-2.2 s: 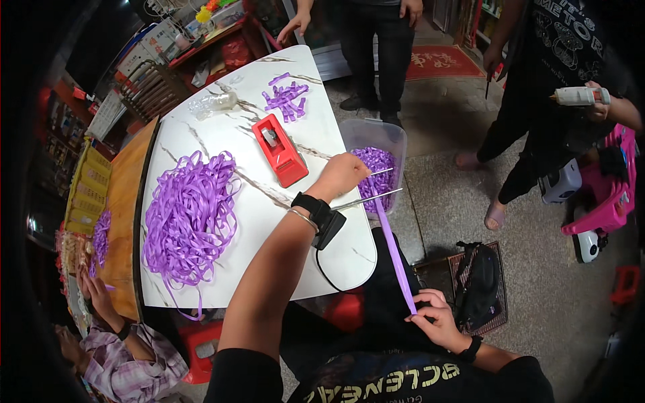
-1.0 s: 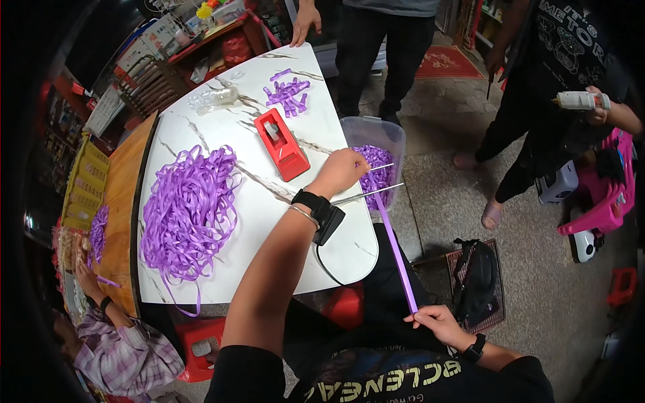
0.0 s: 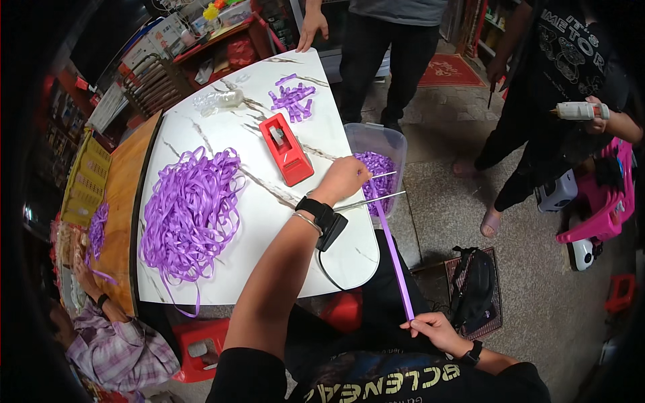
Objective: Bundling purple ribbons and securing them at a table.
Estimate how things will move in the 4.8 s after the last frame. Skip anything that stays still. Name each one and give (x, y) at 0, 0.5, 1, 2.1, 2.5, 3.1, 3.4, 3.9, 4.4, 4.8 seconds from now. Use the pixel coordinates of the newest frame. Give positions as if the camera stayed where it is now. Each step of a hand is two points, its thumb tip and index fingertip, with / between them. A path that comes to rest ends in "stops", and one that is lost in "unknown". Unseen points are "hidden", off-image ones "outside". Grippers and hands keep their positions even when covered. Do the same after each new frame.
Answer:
purple ribbon loop: (394, 254) (398, 250) (365, 131) (376, 208) (385, 224) (371, 171) (375, 190) stops
left hand: (370, 176)/(361, 177) (370, 177)/(361, 177) (368, 181)/(366, 180) (368, 182)/(364, 179) (370, 180)/(363, 179) (360, 174)/(359, 173) (366, 176)/(365, 173) (370, 180)/(363, 179) (368, 175)/(361, 175) (366, 211)/(376, 215)
right hand: (412, 323)/(412, 336) (427, 328)/(418, 330) (357, 71)/(343, 80) (384, 240)/(381, 248) (403, 273)/(397, 282) (372, 137)/(360, 140) (373, 165)/(367, 170) (379, 215)/(382, 220) (377, 210)/(377, 212) (376, 211)/(381, 217)

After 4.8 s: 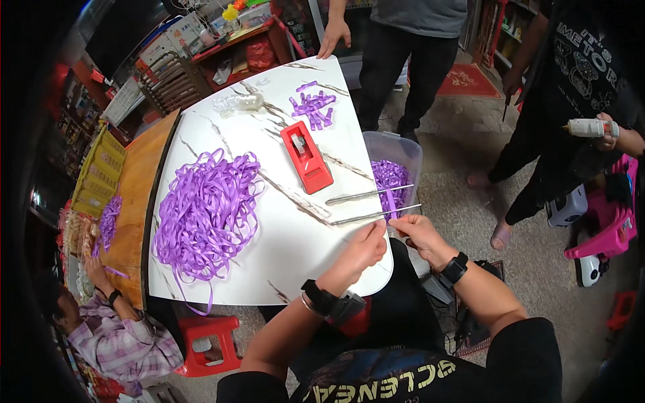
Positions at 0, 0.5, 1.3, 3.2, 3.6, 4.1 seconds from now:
left hand: (382, 221)/(391, 225) (379, 209)/(392, 222) (390, 221)/(382, 233) stops
right hand: (392, 221)/(396, 227) (392, 218)/(398, 228) (306, 161)/(313, 165) (395, 198)/(405, 199) (394, 201)/(403, 200) (396, 205)/(404, 202)

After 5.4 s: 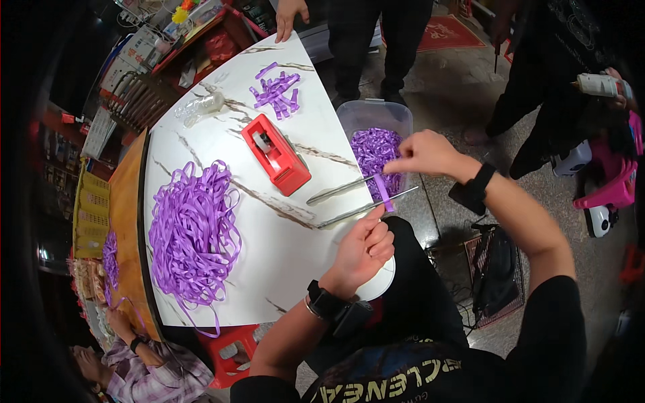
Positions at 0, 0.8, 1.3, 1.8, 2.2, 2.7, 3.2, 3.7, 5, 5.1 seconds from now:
right hand: (390, 172)/(418, 165) (375, 192)/(369, 194) (393, 181)/(391, 187) (394, 184)/(386, 191) (389, 183)/(386, 188) (390, 182)/(390, 188) (401, 174)/(396, 180) (397, 175)/(392, 180) (384, 189)/(377, 193) (379, 189)/(371, 194)

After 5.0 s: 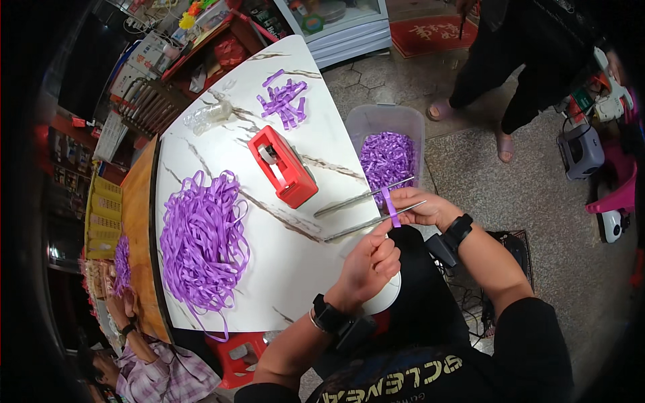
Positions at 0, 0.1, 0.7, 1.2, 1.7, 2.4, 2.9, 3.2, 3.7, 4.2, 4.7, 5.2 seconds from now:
purple ribbon loop: (391, 207) (390, 206) (390, 206) (389, 206) (392, 206) (391, 204) (390, 205) (397, 204) (513, 122) (330, 109) hidden hidden
left hand: (384, 241)/(399, 218) (384, 241)/(398, 218) (384, 240)/(398, 217) (384, 237)/(397, 218) (385, 234)/(396, 218) (384, 236)/(399, 216) (382, 238)/(399, 220) (346, 248)/(366, 236) (347, 247)/(369, 237) (352, 250)/(374, 242) (352, 245)/(374, 239) (282, 262)/(291, 265)
right hand: (390, 201)/(382, 204) (384, 201)/(377, 206) (376, 200)/(371, 206) (416, 188)/(418, 193) (394, 196)/(405, 197) (391, 194)/(388, 198) (390, 191)/(379, 197) (391, 190)/(384, 195) (521, 115)/(508, 110) (319, 98)/(323, 102) (321, 61)/(328, 61) (247, 206)/(245, 194)

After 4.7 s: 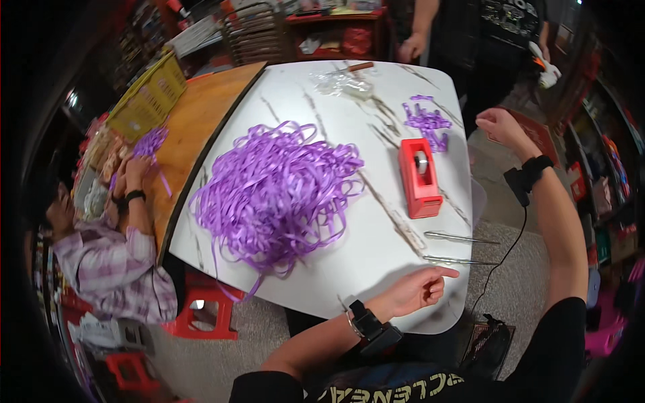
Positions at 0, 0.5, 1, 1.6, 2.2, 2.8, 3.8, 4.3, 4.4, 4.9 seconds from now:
purple ribbon loop: hidden hidden (313, 149) (355, 216) (448, 306) (437, 322) (446, 322) (491, 319) (497, 316) (488, 293)
left hand: (440, 271)/(456, 274) (378, 259)/(386, 265) (318, 217)/(332, 210) (374, 218)/(386, 198) (424, 314)/(438, 305) (418, 320)/(425, 327) (431, 315)/(430, 320) (426, 310)/(425, 323) (433, 304)/(431, 317) (404, 284)/(392, 299)
right hand: (479, 121)/(480, 124) (355, 190)/(355, 178) (327, 77)/(323, 92) (411, 24)/(367, 43) (498, 285)/(491, 287) (476, 314)/(454, 315) (473, 321)/(462, 331) (572, 310)/(559, 324) (574, 312)/(561, 325) (559, 277)/(553, 285)

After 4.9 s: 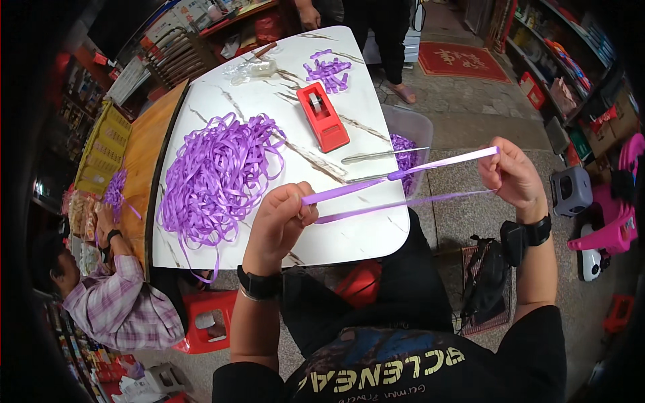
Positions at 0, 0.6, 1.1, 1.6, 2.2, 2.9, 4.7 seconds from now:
purple ribbon loop: (397, 181) (405, 183) (406, 196) (402, 202) (401, 207) (382, 237) (398, 204)
left hand: (296, 194)/(297, 215) (299, 202)/(302, 227) (306, 222)/(304, 238) (308, 232)/(307, 247) (319, 245)/(314, 257) (311, 207)/(314, 226) (285, 206)/(289, 229)
right hand: (499, 149)/(497, 161) (495, 159)/(488, 156) (502, 161)/(498, 167) (492, 158)/(483, 158) (482, 161)/(480, 165) (443, 223)/(436, 229) (490, 180)/(490, 192)

